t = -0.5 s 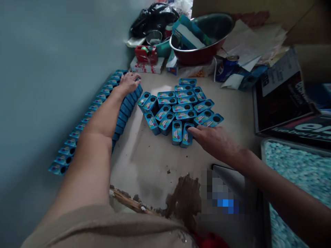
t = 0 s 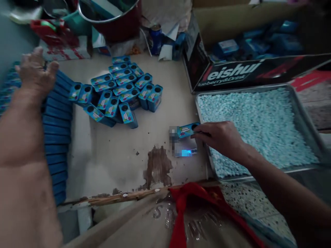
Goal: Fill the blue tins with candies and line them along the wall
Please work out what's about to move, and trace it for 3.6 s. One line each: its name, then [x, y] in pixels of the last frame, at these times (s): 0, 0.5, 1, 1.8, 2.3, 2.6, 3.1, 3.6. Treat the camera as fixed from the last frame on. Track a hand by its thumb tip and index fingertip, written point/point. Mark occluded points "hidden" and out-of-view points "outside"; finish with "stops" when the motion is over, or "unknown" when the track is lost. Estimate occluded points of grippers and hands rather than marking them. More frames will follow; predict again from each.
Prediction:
blue candy tin: [188, 131] [191, 134] [191, 134] [191, 134] [193, 136] [197, 138] stops
handful of pale blue candies: hidden hidden hidden hidden [245, 120] [226, 122] [215, 125] [219, 127]
right hand: [192, 133]/[191, 135] [224, 140]/[222, 131] [225, 135]/[226, 134] [231, 133]/[231, 128] [241, 101]/[241, 117] [238, 94]/[220, 115] [215, 104]/[208, 121] [226, 101]/[214, 120]

